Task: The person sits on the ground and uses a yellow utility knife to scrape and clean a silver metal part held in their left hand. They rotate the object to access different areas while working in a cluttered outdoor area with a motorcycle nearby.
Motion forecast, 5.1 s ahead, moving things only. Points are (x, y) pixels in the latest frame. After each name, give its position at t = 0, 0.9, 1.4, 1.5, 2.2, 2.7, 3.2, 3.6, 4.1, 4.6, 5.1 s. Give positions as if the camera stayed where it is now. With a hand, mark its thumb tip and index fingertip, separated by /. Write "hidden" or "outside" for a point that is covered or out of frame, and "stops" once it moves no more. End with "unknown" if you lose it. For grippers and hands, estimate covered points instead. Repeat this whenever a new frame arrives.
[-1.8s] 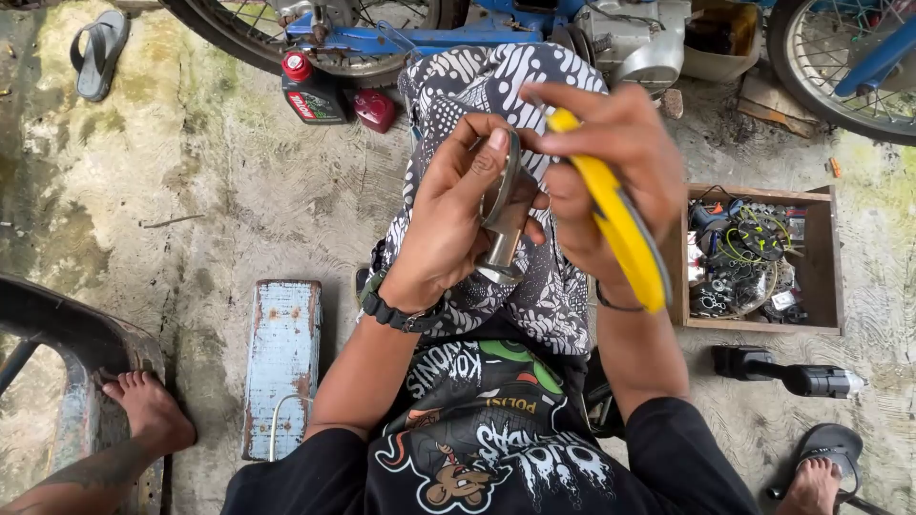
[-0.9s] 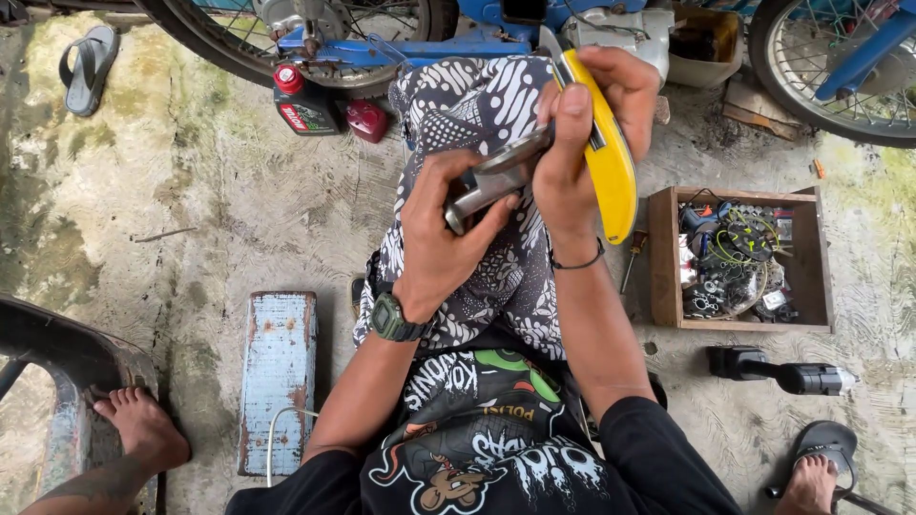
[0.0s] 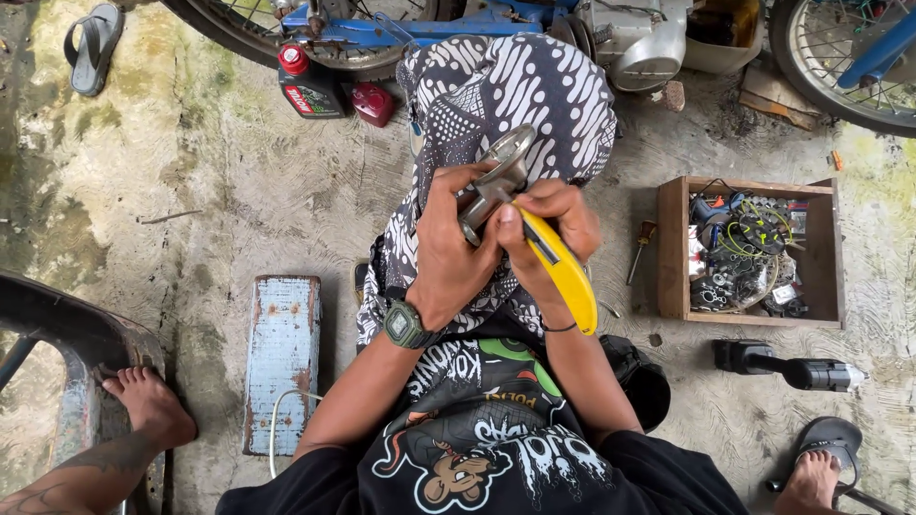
yellow utility knife: (551, 262) (545, 261) (549, 261) (555, 260) (547, 263) (551, 259) (586, 270) (571, 264) (540, 239) (548, 233) (552, 230)
silver metal part with round flange: (497, 176) (492, 174) (492, 176) (494, 176) (492, 176) (490, 175) (493, 180) (484, 178) (467, 176) (487, 185) (486, 181)
left hand: (503, 200)/(480, 177) (501, 200)/(476, 178) (501, 200)/(476, 181) (504, 198)/(477, 178) (499, 200)/(477, 177) (500, 198)/(474, 179) (514, 220)/(480, 184) (495, 218)/(468, 188) (496, 219)/(454, 184) (446, 192)/(467, 206) (465, 188)/(444, 178)
right hand: (511, 203)/(525, 203) (500, 201)/(514, 208) (508, 200)/(520, 206) (514, 195)/(528, 206) (501, 203)/(515, 212) (506, 199)/(521, 208) (548, 207)/(553, 200) (534, 221)/(546, 199) (565, 241)/(539, 175) (513, 219)/(516, 206) (503, 210)/(510, 190)

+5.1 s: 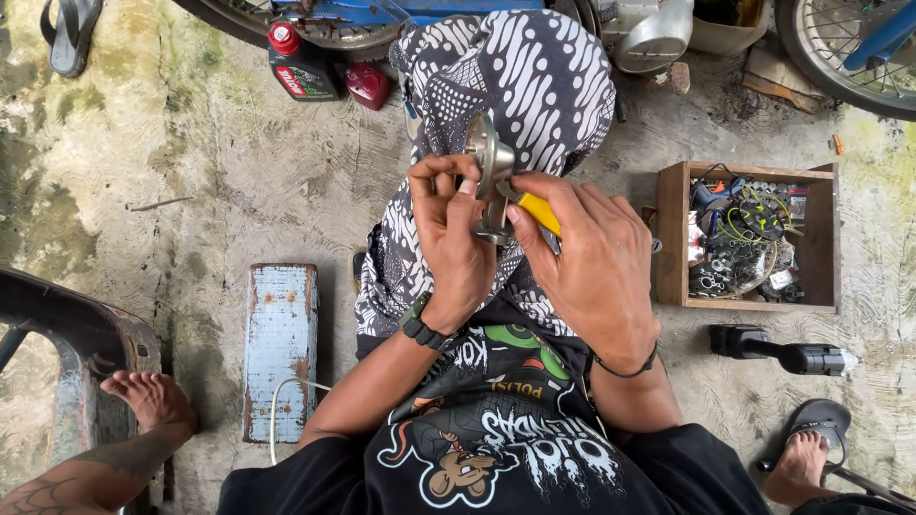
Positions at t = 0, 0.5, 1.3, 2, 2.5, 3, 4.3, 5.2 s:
silver metal part with round flange: (491, 172) (470, 173) (471, 184) (465, 183) stops
left hand: (470, 180)/(448, 169) (467, 163)/(456, 122) (423, 134)/(474, 156) (411, 137)/(464, 153) stops
right hand: (511, 203)/(517, 183) (509, 214)/(520, 197) (494, 207)/(513, 214) (489, 206)/(509, 214) (483, 202)/(503, 210) (483, 200)/(504, 205) (490, 200)/(510, 212) (482, 186)/(505, 202)

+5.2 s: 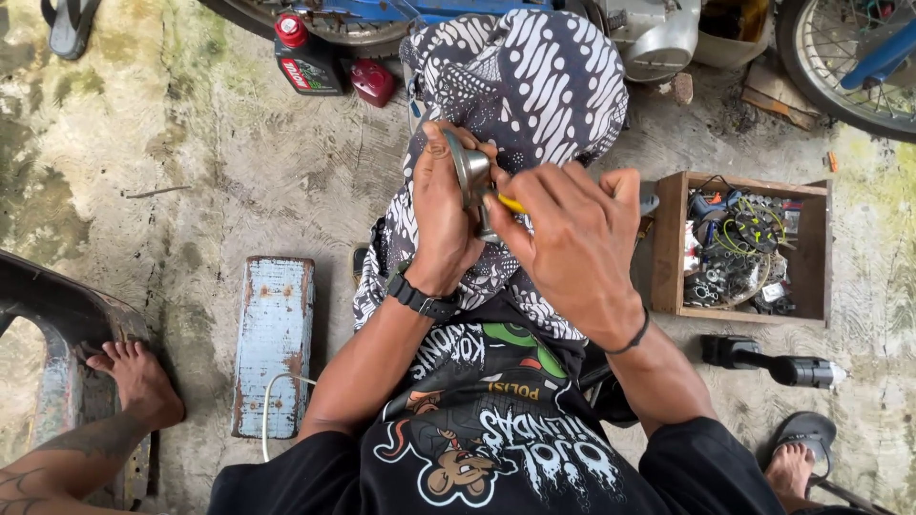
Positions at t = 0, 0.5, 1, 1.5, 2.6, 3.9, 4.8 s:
yellow utility knife: (567, 209) (563, 205) (566, 212) (567, 204) (597, 390) (584, 322) (560, 270)
silver metal part with round flange: (471, 177) (469, 179) (471, 175) (471, 177) (460, 300) (431, 255) (412, 211)
left hand: (423, 129)/(471, 150) (419, 129)/(466, 151) (421, 127)/(472, 149) (423, 129)/(472, 150) (394, 248)/(462, 255) (347, 205)/(414, 208) (333, 161)/(399, 170)
right hand: (491, 183)/(513, 200) (489, 180)/(505, 192) (495, 194)/(512, 203) (493, 181)/(511, 194) (490, 354)/(533, 376) (470, 286)/(504, 308) (449, 241)/(492, 270)

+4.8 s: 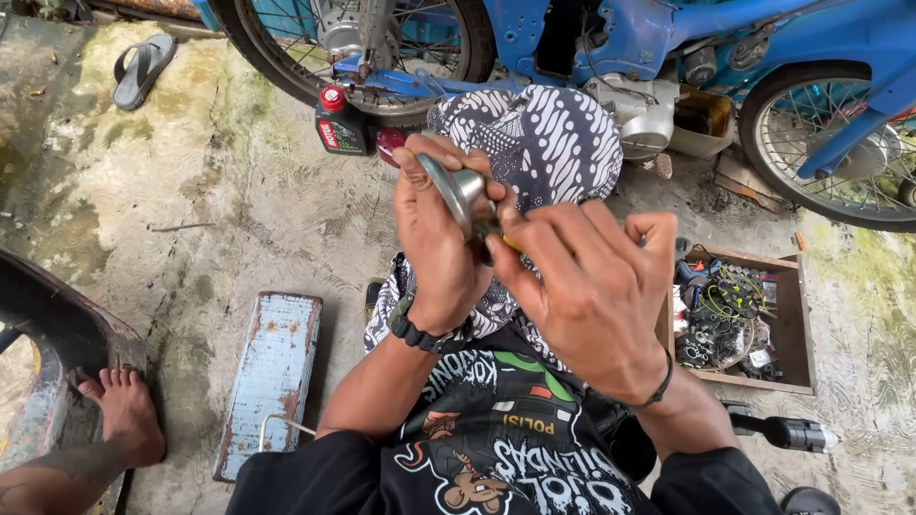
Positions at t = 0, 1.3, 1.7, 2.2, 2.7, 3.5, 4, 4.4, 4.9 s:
yellow utility knife: (580, 250) (587, 239) (576, 240) (569, 245) (570, 242) (542, 249) (529, 249) (532, 234) (543, 246)
silver metal part with round flange: (461, 200) (468, 202) (455, 200) (448, 193) (449, 196) (416, 207) (404, 204) (410, 205) (404, 212)
left hand: (406, 154)/(454, 167) (419, 154)/(466, 180) (405, 150)/(453, 171) (396, 144)/(443, 168) (396, 148)/(446, 172) (356, 159)/(414, 179) (341, 156)/(400, 181) (344, 160)/(400, 182) (337, 164)/(398, 184)
right hand: (490, 223)/(523, 251) (501, 214)/(520, 231) (488, 221)/(513, 235) (483, 224)/(509, 248) (485, 216)/(515, 247) (449, 229)/(484, 253) (439, 232)/(474, 262) (443, 217)/(467, 234) (440, 227)/(475, 242)

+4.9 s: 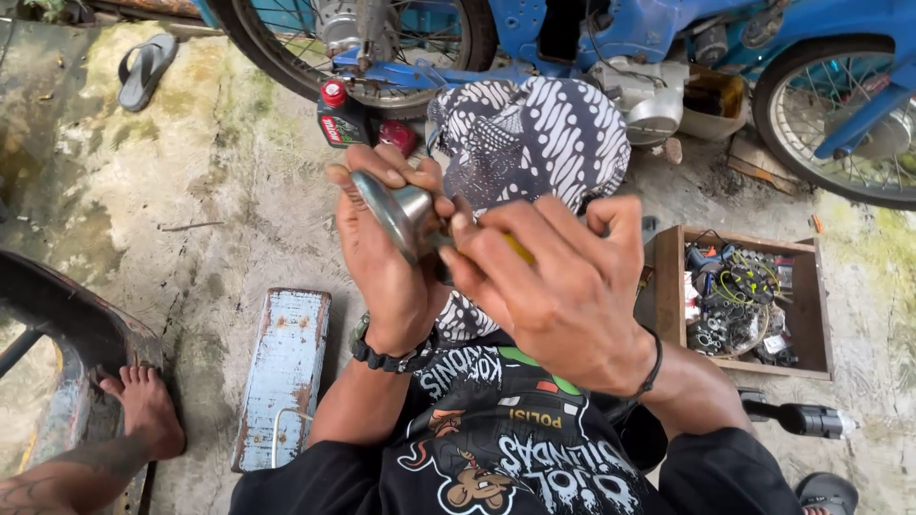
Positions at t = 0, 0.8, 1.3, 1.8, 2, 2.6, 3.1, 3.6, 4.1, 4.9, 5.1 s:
yellow utility knife: (544, 246) (521, 258) (508, 244) (490, 227) (507, 229) (575, 235) (593, 223) (635, 220) (621, 230) (626, 233) (618, 240)
silver metal part with round flange: (402, 216) (389, 210) (385, 193) (365, 184) (380, 184) (454, 190) (470, 170) (514, 166) (498, 182) (495, 198) (492, 196)
left hand: (333, 171)/(395, 187) (325, 171)/(384, 181) (333, 145)/(378, 168) (302, 133)/(361, 160) (321, 139)/(377, 157) (395, 140)/(445, 165) (414, 120)/(466, 139) (468, 112)/(517, 138) (445, 130)/(493, 154) (444, 139)/(492, 170) (437, 135)/(489, 166)
right hand: (439, 231)/(475, 244) (434, 235)/(465, 251) (421, 221)/(456, 242) (402, 199)/(430, 219) (416, 206)/(446, 224) (488, 205)/(515, 231) (500, 201)/(533, 226) (543, 200)/(569, 220) (528, 210)/(557, 226) (526, 219)/(558, 228) (523, 223)/(556, 242)

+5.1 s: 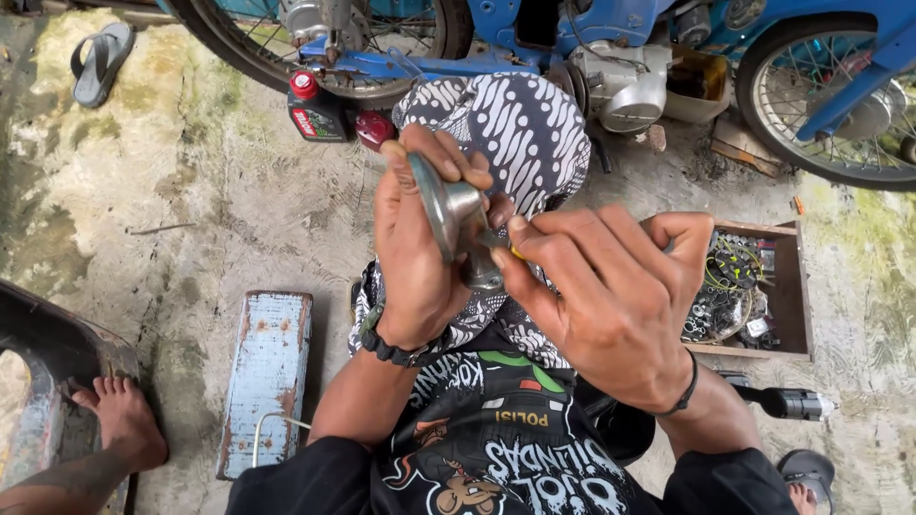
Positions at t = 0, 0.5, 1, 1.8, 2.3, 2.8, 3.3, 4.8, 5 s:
yellow utility knife: (591, 256) (593, 246) (590, 245) (578, 259) (575, 252) (575, 250) (561, 262) (545, 253) (541, 262)
silver metal part with round flange: (455, 212) (451, 217) (454, 216) (443, 215) (441, 212) (446, 211) (430, 208) (414, 207) (410, 211)
left hand: (390, 148)/(450, 179) (391, 151)/(447, 187) (393, 154)/(448, 188) (379, 156)/(437, 188) (376, 153)/(435, 179) (382, 156)/(440, 180) (360, 163)/(423, 177) (341, 178)/(402, 181) (334, 180)/(395, 185)
right hand: (489, 241)/(526, 258) (488, 226)/(521, 242) (484, 230)/(517, 235) (477, 242)/(512, 259) (471, 226)/(504, 246) (471, 225)/(507, 241) (465, 246)/(496, 259) (464, 234)/(491, 250) (465, 247)/(487, 255)

